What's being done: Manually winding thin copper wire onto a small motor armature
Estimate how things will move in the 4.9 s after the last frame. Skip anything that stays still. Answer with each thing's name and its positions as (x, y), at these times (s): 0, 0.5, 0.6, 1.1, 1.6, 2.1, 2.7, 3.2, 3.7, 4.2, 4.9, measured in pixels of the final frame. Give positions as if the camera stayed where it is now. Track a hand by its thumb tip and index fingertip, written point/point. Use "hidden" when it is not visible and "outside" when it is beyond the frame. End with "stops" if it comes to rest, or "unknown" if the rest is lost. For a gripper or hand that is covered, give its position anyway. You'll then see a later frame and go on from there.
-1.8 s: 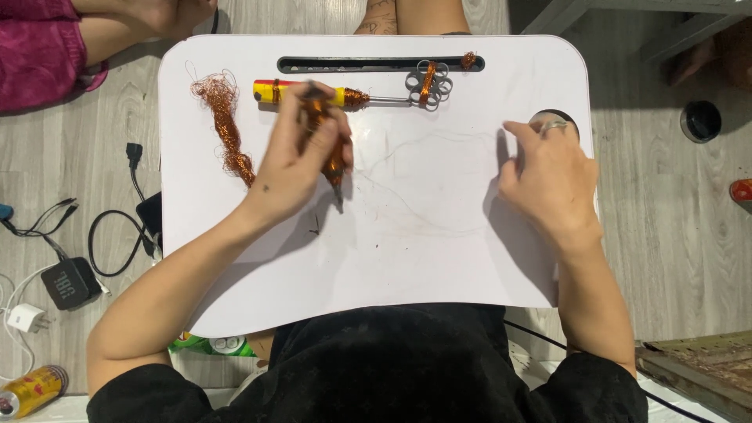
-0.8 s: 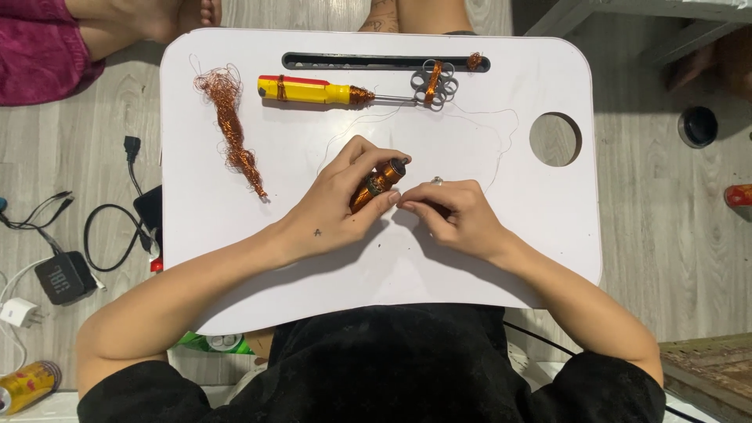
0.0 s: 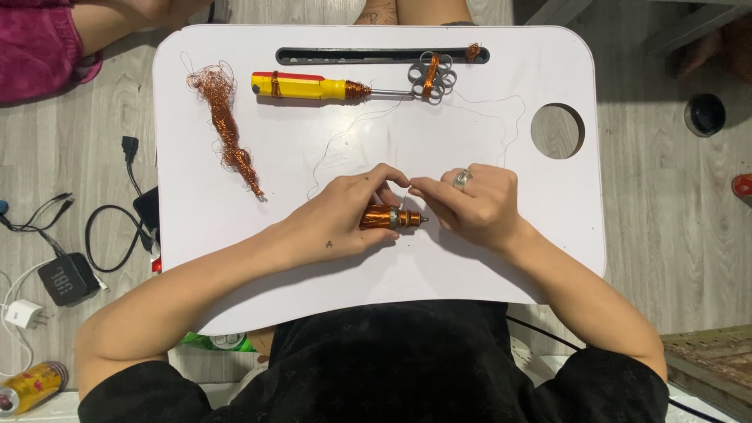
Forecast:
small copper-wound motor armature: (389, 217) (392, 205) (390, 203) (389, 196) (379, 193) (380, 192) (381, 191) (381, 192) (379, 191) (374, 189) (368, 175)
thin copper wire strand: (488, 102) (492, 107) (481, 117) (489, 121) (481, 112) (471, 120) (473, 119) (473, 120) (470, 121) (462, 112) (472, 95)
left hand: (396, 233)/(403, 186) (400, 216)/(403, 209) (402, 215)/(403, 208) (394, 208)/(403, 203) (392, 212)/(396, 201) (390, 203)/(395, 195) (391, 204)/(397, 194) (390, 204)/(397, 195) (386, 203)/(392, 194) (385, 201)/(388, 194) (381, 189)/(384, 180)
right hand: (421, 182)/(421, 186) (415, 216)/(414, 215) (418, 215)/(412, 210) (424, 213)/(417, 209) (420, 212)/(410, 209) (405, 212)/(399, 220) (406, 213)/(402, 221) (404, 216)/(403, 223) (414, 206)/(390, 203) (408, 205)/(383, 195) (408, 179)/(399, 174)

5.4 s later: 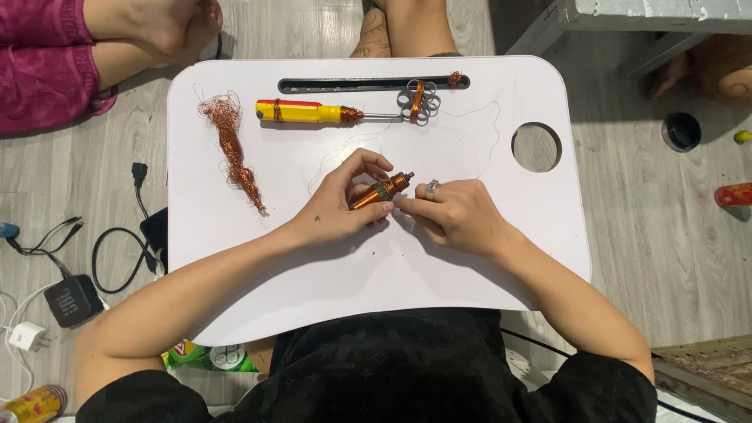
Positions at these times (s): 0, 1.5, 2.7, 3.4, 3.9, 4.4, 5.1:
small copper-wound motor armature: (381, 192) (389, 205) (394, 226) (392, 209) (382, 183) (386, 223) (375, 188)
thin copper wire strand: (468, 113) (449, 152) (427, 194) (453, 137) (440, 143) (454, 137) (432, 147)
left hand: (388, 205)/(388, 167) (400, 217)/(406, 185) (399, 245)/(412, 207) (400, 225)/(402, 210) (377, 183)/(384, 184) (393, 240)/(400, 187) (372, 184)/(385, 187)
right hand: (408, 203)/(405, 207) (412, 215)/(409, 210) (419, 207)/(432, 207) (411, 214)/(445, 210) (406, 207)/(410, 214) (417, 181)/(425, 182) (415, 207)/(403, 203)

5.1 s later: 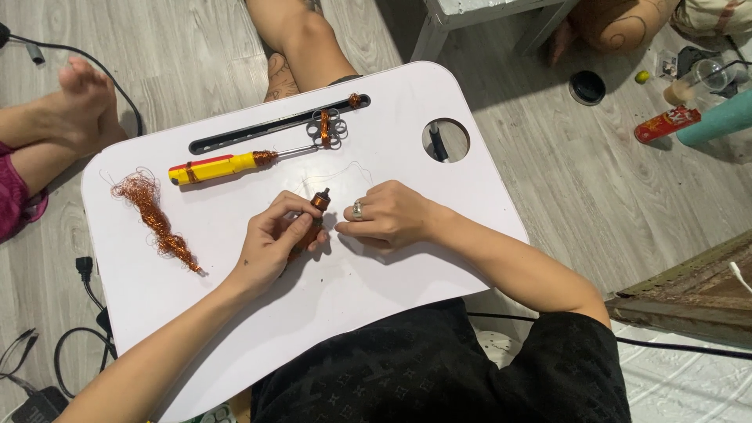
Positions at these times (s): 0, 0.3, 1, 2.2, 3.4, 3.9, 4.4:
small copper-wound motor armature: (310, 219) (325, 243) (329, 250) (312, 228) (332, 268) (331, 262) (327, 248)
thin copper wire strand: (350, 168) (344, 168) (354, 179) (334, 189) (343, 208) (341, 198) (334, 185)
left hand: (307, 215)/(320, 215) (332, 253)/(331, 213) (340, 267)/(342, 227) (312, 221)/(315, 199) (355, 289)/(354, 252) (348, 278)/(339, 259) (340, 259)/(331, 244)
right hand: (349, 228)/(339, 226) (354, 220)/(351, 223) (337, 219)/(374, 215) (346, 221)/(343, 223) (340, 231)/(366, 227) (334, 229)/(372, 221) (335, 216)/(366, 215)

